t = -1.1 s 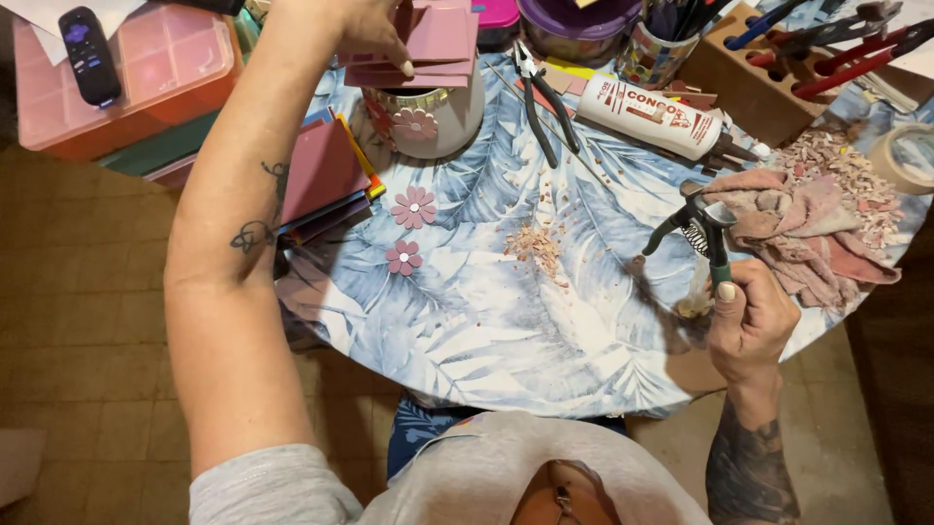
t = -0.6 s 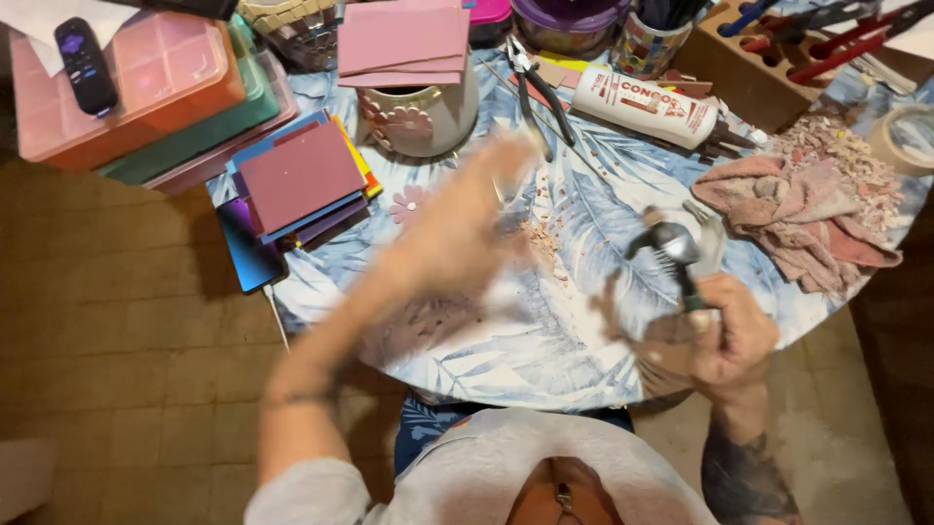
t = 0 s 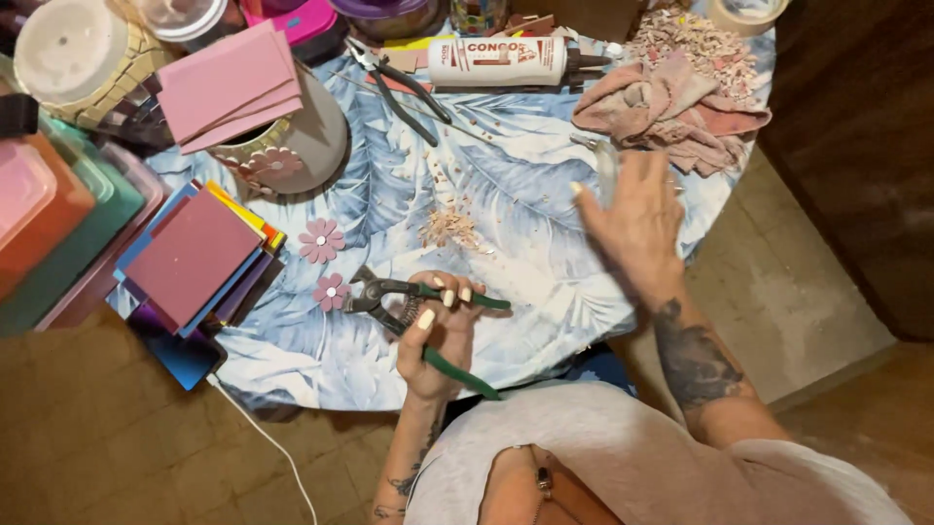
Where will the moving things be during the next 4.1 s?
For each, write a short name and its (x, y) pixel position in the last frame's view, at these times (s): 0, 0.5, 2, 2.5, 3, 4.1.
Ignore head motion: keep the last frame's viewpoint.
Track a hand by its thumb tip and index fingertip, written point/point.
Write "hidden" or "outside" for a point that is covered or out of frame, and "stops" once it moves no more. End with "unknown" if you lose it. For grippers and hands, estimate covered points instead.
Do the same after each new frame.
green-handled tile nippers: (397, 303) (373, 311) (362, 299) (348, 313) (341, 319) (349, 344)
black-handled pliers: (391, 82) (391, 82) (391, 82) (391, 82) (368, 88) (378, 324)
translucent glass cutter with brass cap: (604, 168) (439, 254) (431, 283) (409, 290) (406, 296) (424, 302)
thin metal pick: (470, 134) (470, 134) (504, 320) (452, 333) (455, 333) (477, 348)
wooden skewer: hidden hidden hidden (342, 285) (317, 286) (291, 276)
pink rag: (668, 114) (668, 114) (668, 114) (668, 114) (668, 114) (650, 106)
left hand: (425, 316)/(432, 280) (412, 341)/(415, 310) (381, 322)/(402, 258) (369, 331)/(382, 285) (364, 342)/(378, 309) (367, 358)/(379, 296)
right hand: (579, 197)/(615, 172) (455, 268)/(460, 245) (532, 313)/(515, 306) (469, 193)/(479, 195) (401, 117)/(401, 98) (587, 137)/(633, 84)

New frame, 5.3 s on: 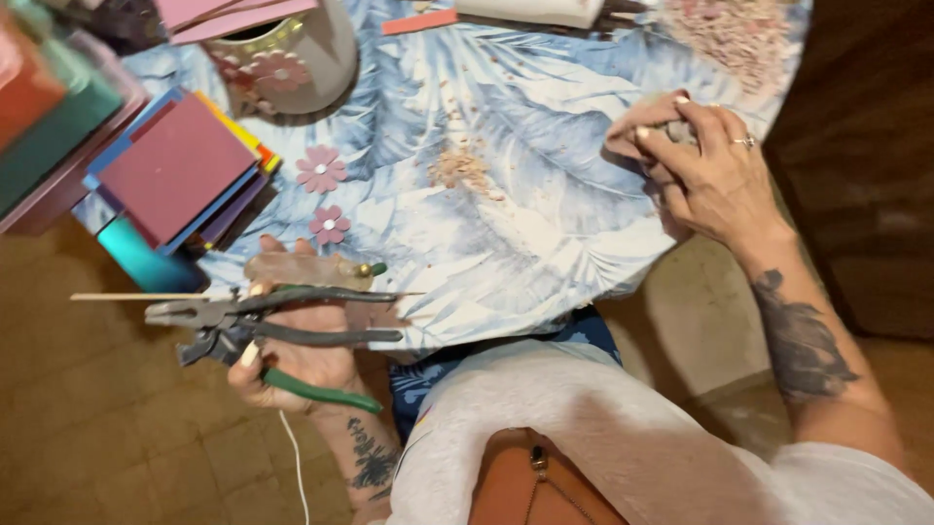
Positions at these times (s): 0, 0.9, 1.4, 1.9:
green-handled tile nippers: (233, 350) (119, 374) (114, 357) (128, 357)
black-handled pliers: (255, 315) (115, 328) (114, 312) (134, 310)
translucent glass cutter with brass cap: (306, 270) (184, 278) (193, 266) (212, 266)
thin metal pick: (394, 293) (290, 282) (295, 276) (312, 281)
wooden skewer: (161, 296) (16, 330) (26, 309) (36, 301)
pink rag: (657, 134) (366, 268) (364, 149) (417, 79)
left hand: (250, 353)/(254, 271) (140, 370)/(129, 294) (141, 358)/(142, 288) (155, 356)/(158, 286)
right hand: (673, 184)/(648, 134) (394, 314)/(360, 280) (376, 196)/(344, 148) (388, 103)/(408, 69)

